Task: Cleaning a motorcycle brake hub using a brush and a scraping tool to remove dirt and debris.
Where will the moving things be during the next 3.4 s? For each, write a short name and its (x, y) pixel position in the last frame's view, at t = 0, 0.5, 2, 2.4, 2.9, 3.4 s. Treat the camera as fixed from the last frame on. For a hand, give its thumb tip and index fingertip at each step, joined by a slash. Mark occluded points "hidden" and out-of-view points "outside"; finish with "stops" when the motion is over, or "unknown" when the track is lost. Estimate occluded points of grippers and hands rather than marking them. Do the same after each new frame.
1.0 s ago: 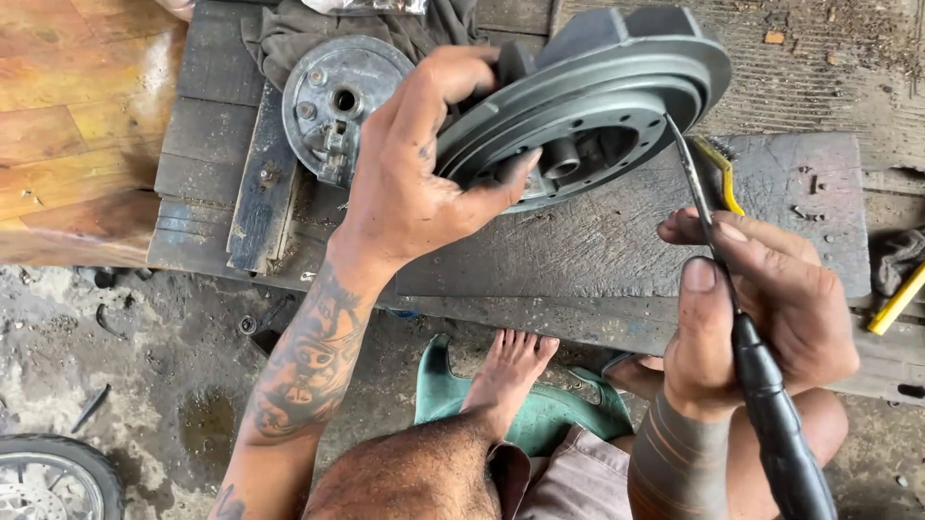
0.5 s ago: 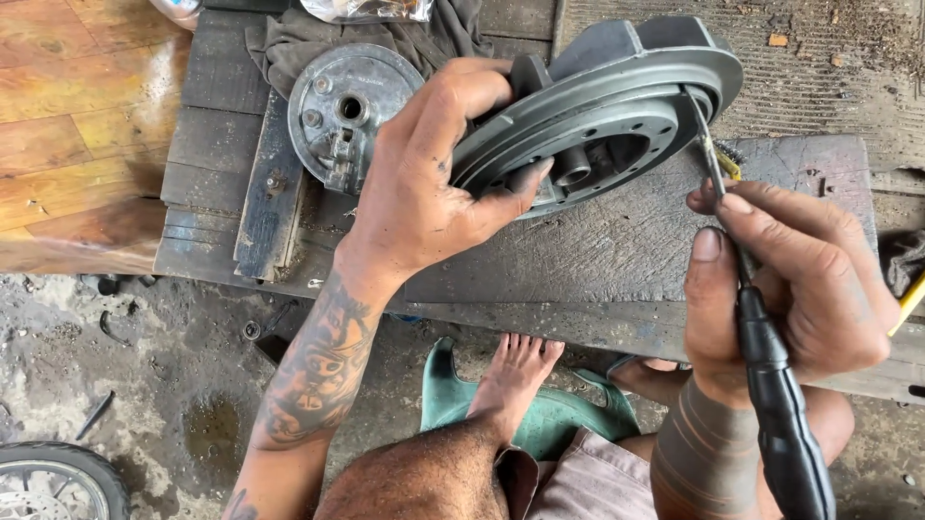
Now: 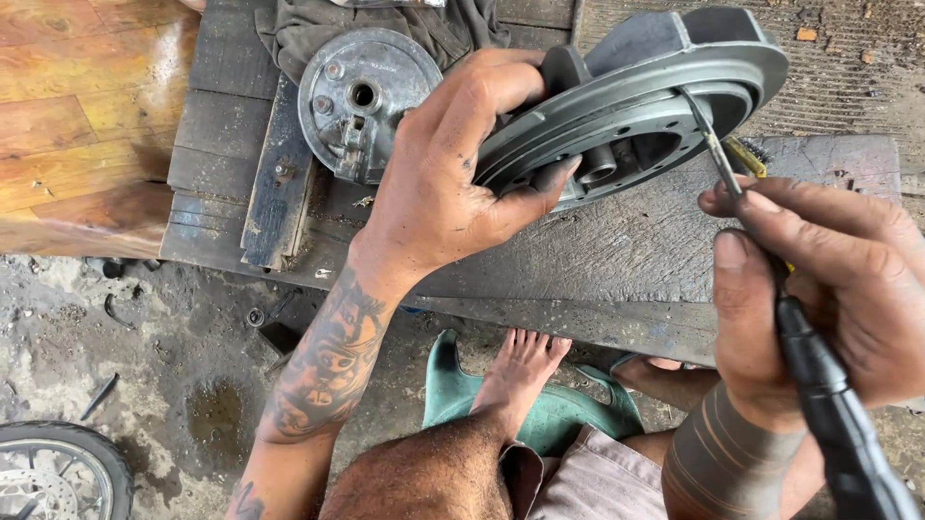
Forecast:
grey finned brake hub: (630, 116) (629, 110) (603, 121) (607, 120) (600, 117) (525, 90)
black-handled scraping tool: (798, 325) (719, 347) (800, 368) (812, 382) outside outside
left hand: (576, 160)/(543, 90) (571, 164)/(547, 92) (545, 184)/(532, 43) (536, 170)/(540, 33) (538, 161)/(535, 37) (473, 142)/(447, 102)
right hand: (739, 226)/(763, 206) (647, 263)/(659, 245) (704, 222)/(722, 213) (713, 220)/(725, 214) outside outside

